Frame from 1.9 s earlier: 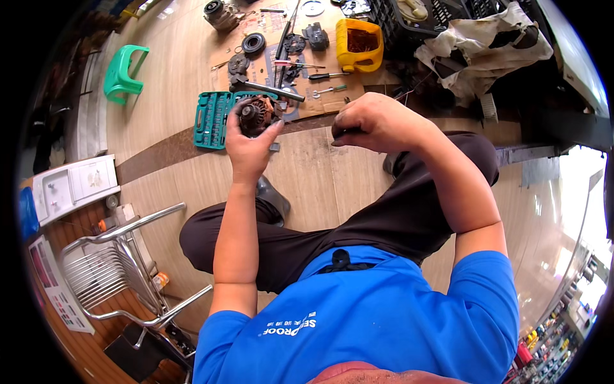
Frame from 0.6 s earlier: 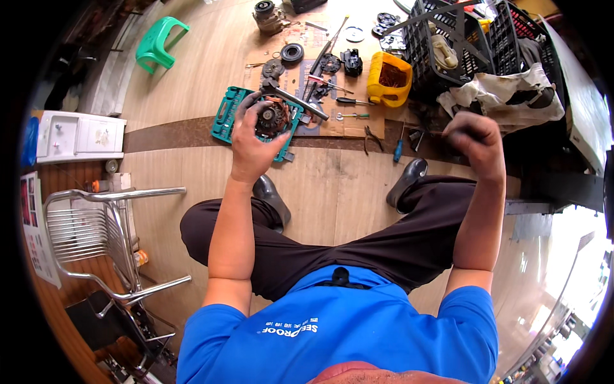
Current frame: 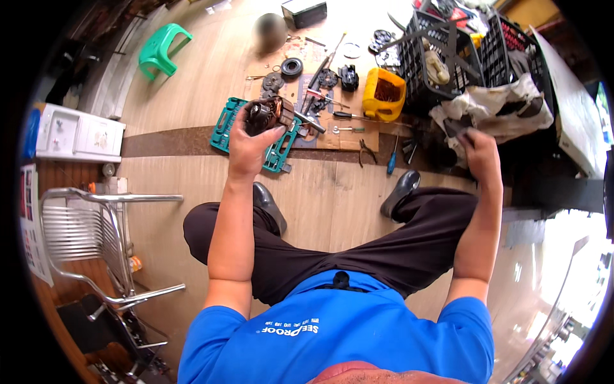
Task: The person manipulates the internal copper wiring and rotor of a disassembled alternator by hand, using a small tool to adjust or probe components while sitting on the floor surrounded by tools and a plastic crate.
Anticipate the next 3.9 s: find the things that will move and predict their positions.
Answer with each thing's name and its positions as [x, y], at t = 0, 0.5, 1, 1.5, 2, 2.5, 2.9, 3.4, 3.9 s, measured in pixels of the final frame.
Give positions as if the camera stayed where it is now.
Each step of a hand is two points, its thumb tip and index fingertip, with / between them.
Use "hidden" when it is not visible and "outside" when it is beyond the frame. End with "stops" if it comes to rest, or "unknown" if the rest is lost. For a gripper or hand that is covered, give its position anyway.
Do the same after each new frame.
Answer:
copper-wound motor rotor: [269, 115] [266, 118] [317, 144] [331, 149] [323, 146] [319, 145] [320, 144] [316, 141] [298, 141]
loose copper wire strand: hidden [414, 229] [429, 248] hidden hidden hidden [344, 146] [341, 146] hidden
left hand: [280, 129]/[269, 103] [283, 130]/[266, 109] [324, 163]/[318, 129] [342, 172]/[329, 126] [320, 142]/[320, 129] [318, 144]/[313, 130] [319, 144]/[314, 129] [313, 140]/[312, 128] [272, 124]/[301, 129]
right hand: [463, 137]/[467, 137] [455, 277]/[451, 281] [451, 211]/[451, 200] [349, 142]/[337, 155] [340, 150]/[335, 164] [336, 165]/[343, 156] [353, 151]/[353, 145] [350, 153]/[346, 145] [354, 166]/[345, 161]

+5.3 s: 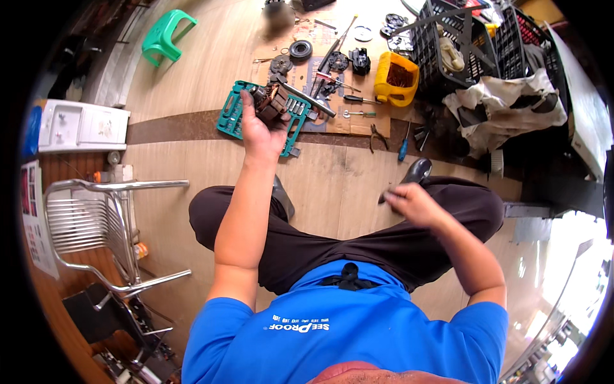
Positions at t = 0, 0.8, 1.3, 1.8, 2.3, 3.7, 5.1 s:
copper-wound motor rotor: [270, 103] [262, 104] [275, 103] [302, 105] [306, 110] [268, 102] [293, 131]
loose copper wire strand: hidden [399, 235] [413, 223] [401, 250] hidden hidden hidden
left hand: [240, 93]/[266, 89] [235, 97]/[255, 94] [251, 96]/[272, 92] [287, 100]/[292, 92] [289, 103]/[301, 94] [238, 90]/[266, 85] [273, 119]/[306, 109]
right hand: [385, 198]/[384, 205] [438, 298]/[436, 302] [465, 273]/[466, 276] [323, 136]/[326, 136] [340, 133]/[338, 146] [397, 111]/[395, 120] [335, 154]/[324, 163]

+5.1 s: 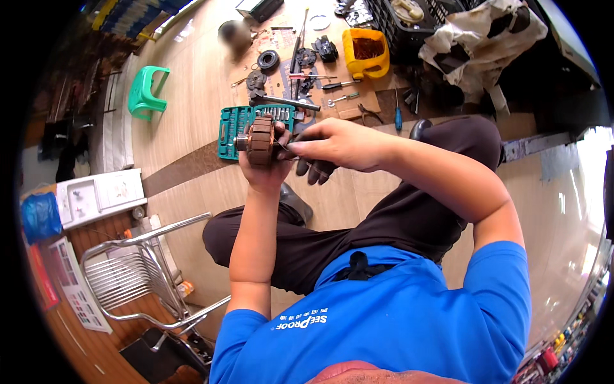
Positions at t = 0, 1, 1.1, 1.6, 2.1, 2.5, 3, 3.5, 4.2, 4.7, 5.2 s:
copper-wound motor rotor: [261, 141] [288, 139] [285, 138] [283, 138] [280, 138] [283, 138] [275, 140] [278, 141] [283, 143] [290, 143] [295, 146]
loose copper wire strand: hidden [343, 197] [342, 196] [346, 188] [299, 148] [294, 150] [359, 195] [294, 153] hidden hidden hidden
left hand: [240, 137]/[264, 118] [258, 133]/[288, 119] [254, 133]/[284, 117] [250, 132]/[281, 115] [249, 132]/[280, 115] [252, 132]/[287, 115] [245, 134]/[277, 117] [249, 132]/[286, 118] [253, 132]/[284, 115] [262, 137]/[284, 119] [273, 140]/[290, 122]
right hand: [294, 149]/[293, 160] [293, 156]/[298, 164] [294, 157]/[299, 163] [300, 161]/[304, 163] [302, 162]/[308, 165] [296, 166]/[301, 167] [302, 170]/[302, 171] [301, 170]/[303, 164] [305, 184]/[300, 167] [315, 180]/[313, 168] [311, 164]/[307, 168]

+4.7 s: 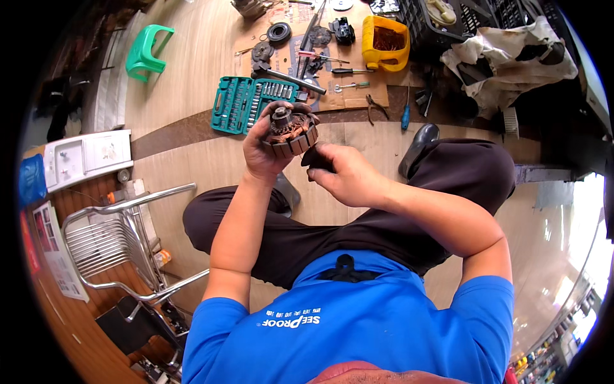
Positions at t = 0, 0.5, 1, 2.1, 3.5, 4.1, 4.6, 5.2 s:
copper-wound motor rotor: [290, 132] [295, 136] [297, 135] [300, 132] [300, 134] [305, 121] [307, 129] [308, 133]
left hand: [259, 120]/[287, 103] [271, 125]/[294, 107] [278, 127]/[296, 109] [282, 118]/[296, 106] [282, 121]/[296, 107] [277, 107]/[304, 102] [278, 107]/[312, 108] [281, 108]/[312, 113]
right hand: [311, 176]/[311, 162] [310, 159]/[305, 161] [311, 159]/[309, 161] [312, 156]/[310, 160] [311, 159]/[307, 162] [318, 134]/[317, 145] [318, 135]/[317, 143] [327, 123]/[331, 120]

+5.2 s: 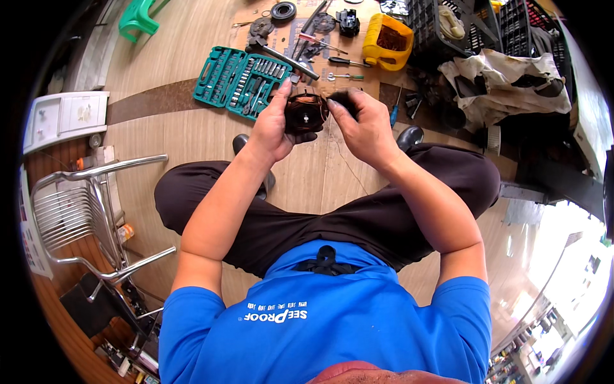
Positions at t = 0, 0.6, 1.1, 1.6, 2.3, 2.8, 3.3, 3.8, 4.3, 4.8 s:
copper-wound motor rotor: [306, 113] [309, 115] [309, 116] [306, 102] [301, 101] [299, 101] [304, 103] [310, 108] stops
loose copper wire strand: [347, 165] [343, 169] [344, 169] [344, 159] [346, 168] [343, 168] [347, 170] [372, 189] [359, 188] [351, 185]
left hand: [283, 82]/[313, 93] [289, 88]/[317, 95] [290, 91]/[312, 92] [315, 113]/[301, 80] [316, 124]/[293, 73] [315, 121]/[290, 72] [310, 110]/[303, 84] [311, 114]/[308, 95] [306, 114]/[306, 93] [300, 108]/[309, 93]
right hand: [331, 105]/[334, 103] [330, 111]/[337, 109] [328, 116]/[333, 109] [333, 118]/[334, 107] [330, 134]/[326, 110] [330, 134]/[325, 109] [327, 116]/[325, 105] [331, 110]/[329, 105] [328, 116]/[328, 104] [327, 117]/[328, 106]

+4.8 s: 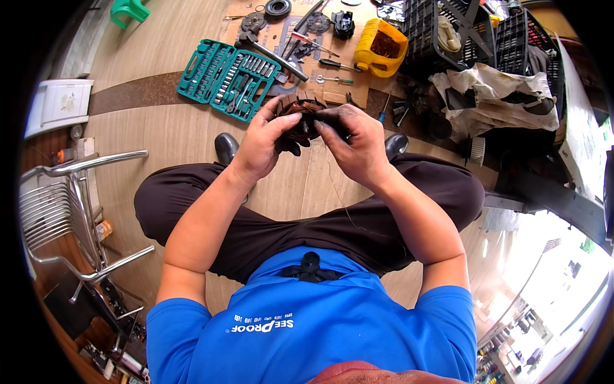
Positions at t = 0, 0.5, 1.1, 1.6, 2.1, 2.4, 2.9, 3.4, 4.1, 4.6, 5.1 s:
copper-wound motor rotor: [301, 115] [307, 121] [308, 129] [306, 123] [292, 109] [291, 108] [303, 103] [303, 109] [308, 118] [306, 116] [294, 113]
loose copper wire strand: [341, 200] [359, 206] [370, 203] [344, 225] [312, 219] [306, 213] [309, 218] [293, 221] [295, 210] [301, 194] [300, 181]
left hand: [292, 116]/[301, 99] [300, 111]/[308, 106] [302, 115]/[310, 118] [290, 105]/[313, 106] [267, 95]/[298, 94] [264, 96]/[300, 98] [273, 99]/[302, 99] [283, 106]/[307, 111] [290, 111]/[312, 112] [286, 124]/[308, 101] [282, 133]/[296, 86]
right hand: [320, 128]/[322, 116] [333, 112]/[333, 104] [329, 119]/[334, 115] [334, 113]/[331, 109] [329, 117]/[331, 116] [325, 115]/[326, 113] [317, 116]/[321, 108] [318, 117]/[321, 102] [317, 133]/[324, 102] [316, 147]/[324, 110] [312, 152]/[323, 116]

